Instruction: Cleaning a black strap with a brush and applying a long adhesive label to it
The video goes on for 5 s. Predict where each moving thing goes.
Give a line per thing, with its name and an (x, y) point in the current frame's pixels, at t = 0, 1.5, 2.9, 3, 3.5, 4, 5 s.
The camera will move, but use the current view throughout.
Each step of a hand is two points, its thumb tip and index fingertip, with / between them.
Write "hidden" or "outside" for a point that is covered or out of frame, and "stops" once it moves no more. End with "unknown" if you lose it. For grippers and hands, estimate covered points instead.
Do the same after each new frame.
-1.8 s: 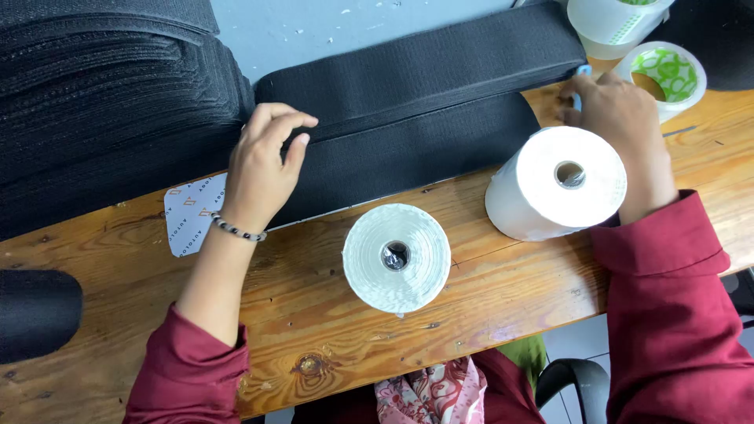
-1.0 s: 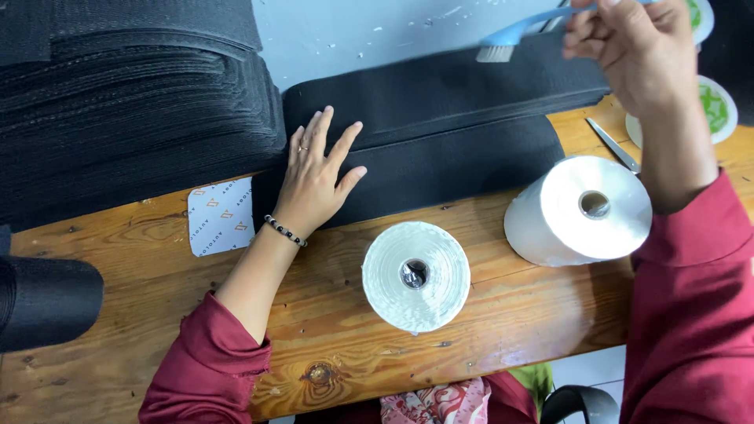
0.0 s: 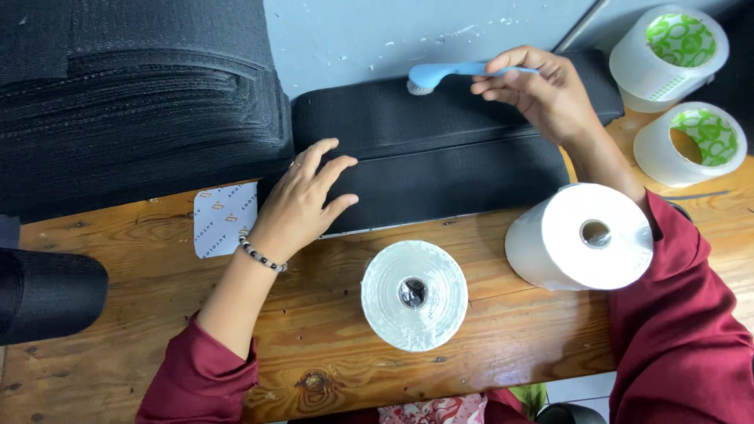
light blue brush: (465, 69) (446, 104) (430, 138) (437, 97) (568, 28) (410, 50) (370, 68)
left hand: (354, 196)/(353, 163) (362, 224)/(368, 193) (362, 226)/(369, 194) (363, 226)/(371, 193) (362, 227)/(373, 192) (363, 230)/(372, 192) (324, 252)/(322, 204)
right hand: (505, 75)/(490, 71) (491, 83)/(464, 88) (469, 107)/(446, 115) (486, 81)/(461, 80) (574, 46)/(567, 43) (441, 64)/(435, 75) (396, 52)/(390, 70)

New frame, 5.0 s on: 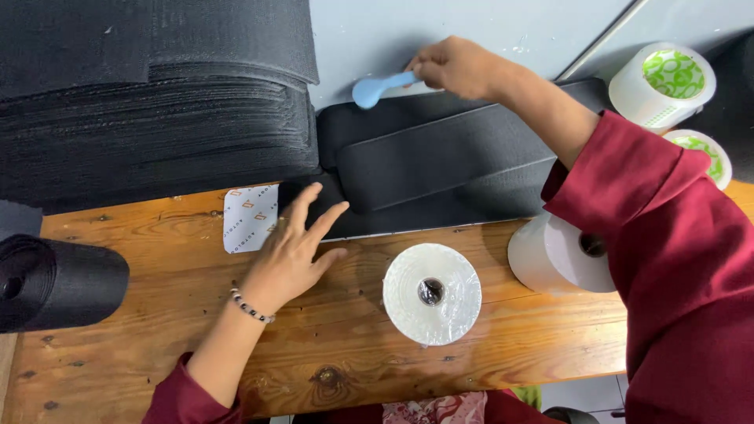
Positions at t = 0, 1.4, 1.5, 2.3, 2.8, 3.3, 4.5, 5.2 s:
light blue brush: (392, 82) (432, 131) (425, 117) (406, 138) (392, 149) (383, 128) (552, 98) (596, 87)
left hand: (343, 250)/(343, 204) (331, 174)/(336, 150) (331, 174)/(337, 150) (333, 172)/(341, 145) (337, 172)/(341, 145) (331, 173)/(340, 142) (366, 175)/(369, 138) (389, 171)/(383, 139)
right hand: (418, 69)/(411, 85) (448, 104)/(455, 133) (454, 97)/(450, 121) (428, 126)/(424, 149) (415, 128)/(415, 145) (409, 112)/(404, 133) (574, 111)/(572, 127) (610, 98)/(614, 104)

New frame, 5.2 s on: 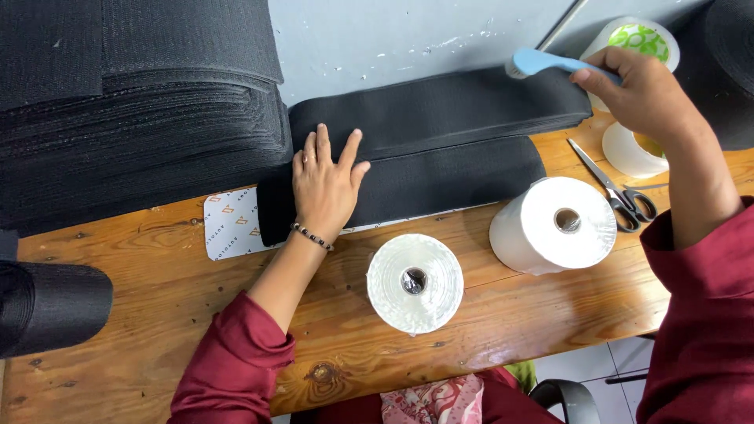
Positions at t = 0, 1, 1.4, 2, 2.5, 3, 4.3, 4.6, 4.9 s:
light blue brush: (563, 65) (476, 178) (449, 214) (399, 161) (402, 165) (405, 166) (412, 194) (402, 253) (418, 251)
black strap: (405, 185) (405, 185) (405, 185) (405, 185) (387, 208) (390, 229) (392, 233) (394, 235) (402, 233)
white plastic film roll: (413, 283) (414, 280) (434, 308) stops
left hand: (366, 164)/(357, 132) (384, 300)/(404, 234) (391, 317)/(419, 248) (329, 217)/(313, 166) (333, 227)/(312, 180) (311, 193)/(313, 178) (284, 199)/(296, 191) stops
right hand: (577, 75)/(582, 80) (508, 196)/(509, 178) (461, 237)/(469, 218) (408, 172)/(406, 169) (413, 179)/(413, 172) (418, 184)/(419, 176) (429, 209)/(427, 205) (424, 248)/(431, 254) (556, 137)/(541, 130)

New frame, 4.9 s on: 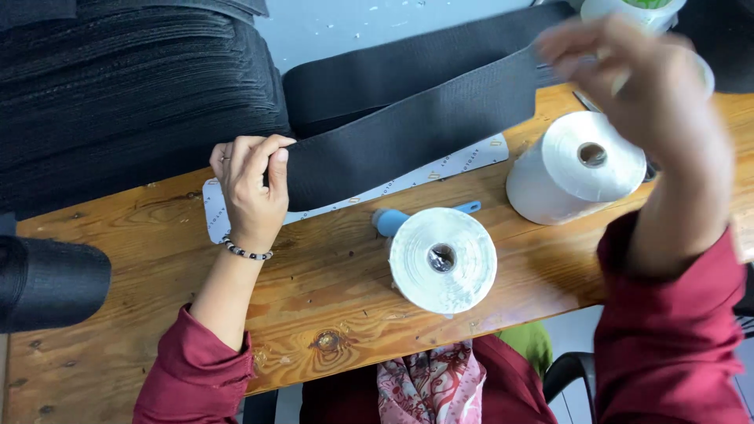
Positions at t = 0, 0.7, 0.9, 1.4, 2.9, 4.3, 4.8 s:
black strap: (398, 137) (438, 111) (474, 87) (451, 60) (442, 66) (431, 66) (431, 66)
left hand: (279, 148)/(292, 143) (306, 142)/(321, 128) (337, 118)/(356, 113) (330, 50)/(349, 42) (323, 92)/(351, 76) (364, 110)/(355, 76) (363, 109)/(355, 78)
right hand: (562, 63)/(546, 55) (587, 36)/(613, 34) outside (596, 44)/outside (564, 57)/(582, 26) (585, 57)/(585, 30) (577, 232)/(580, 156)

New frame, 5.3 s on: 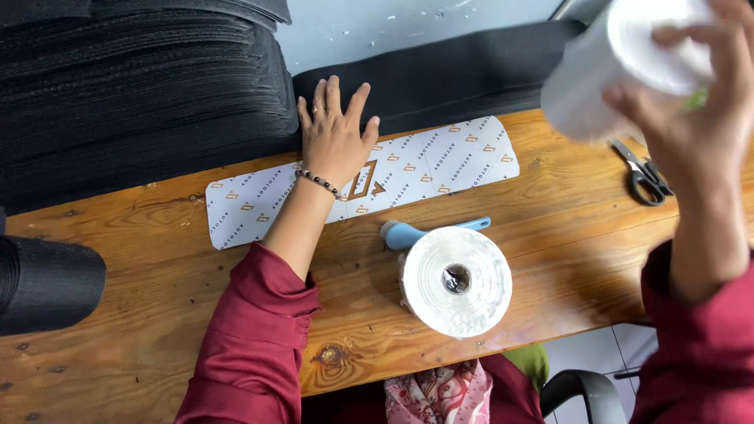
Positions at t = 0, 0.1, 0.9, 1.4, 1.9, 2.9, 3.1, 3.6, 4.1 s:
white plastic film roll: (456, 280) (456, 280) (451, 281) (511, 91) (474, 34) (469, 47) (469, 47) (444, 31) (364, 54)
white plastic film roll: (630, 61) (598, 39) (551, 20) stops
left hand: (374, 119)/(366, 85) (374, 119)/(366, 86) (373, 120)/(364, 86) (377, 119)/(356, 89) (377, 119)/(358, 91) (357, 149)/(358, 105) (359, 151)/(358, 107) (350, 151)/(358, 106) (351, 145)/(349, 113)
right hand: (606, 90)/(666, 44) (584, 42)/(641, 4) (468, 350)/(449, 278) (517, 152)/(534, 78) (458, 80)/(479, 15) (622, 56)/(637, 30) (481, 66)/(515, 0) (417, 39)/outside (337, 71)/(368, 26)

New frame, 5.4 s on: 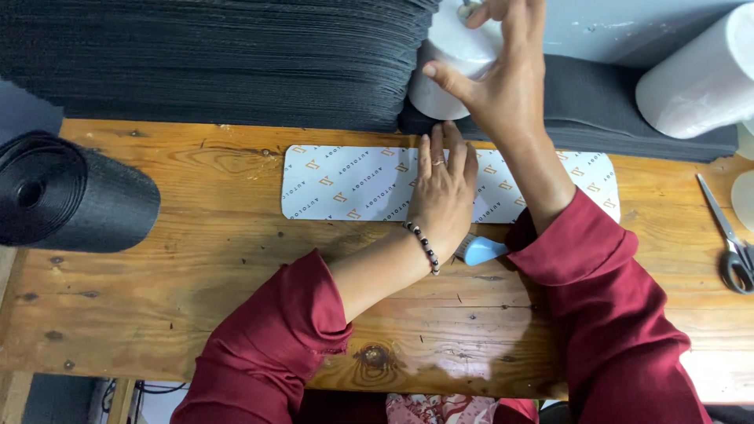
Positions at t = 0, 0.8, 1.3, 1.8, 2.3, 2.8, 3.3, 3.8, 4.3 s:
light blue brush: (497, 250) (497, 250) (497, 250) (497, 250) (497, 250) (497, 250) (531, 207) (604, 161) (714, 141)
long white printed label: (451, 185) (451, 185) (451, 185) (451, 185) (451, 185) (451, 185) (457, 189) (444, 203) (462, 230)
white plastic film roll: (700, 78) (717, 85) (649, 87) (708, 91) (726, 102) (731, 118) stops
left hand: (474, 185)/(466, 143) (495, 173)/(510, 121) (485, 174)/(505, 127) (488, 172)/(506, 124) (479, 163)/(503, 123) (458, 174)/(480, 151) (426, 219)/(423, 175) (410, 197)/(408, 171) (446, 224)/(429, 208)
right hand: (422, 64)/(476, 24) (704, 82)/outside (643, 92)/(715, 54) (708, 76)/outside (727, 77)/outside (575, 202)/(576, 183) (537, 218)/(543, 203) (612, 173)/(616, 161) (729, 165)/(712, 147)

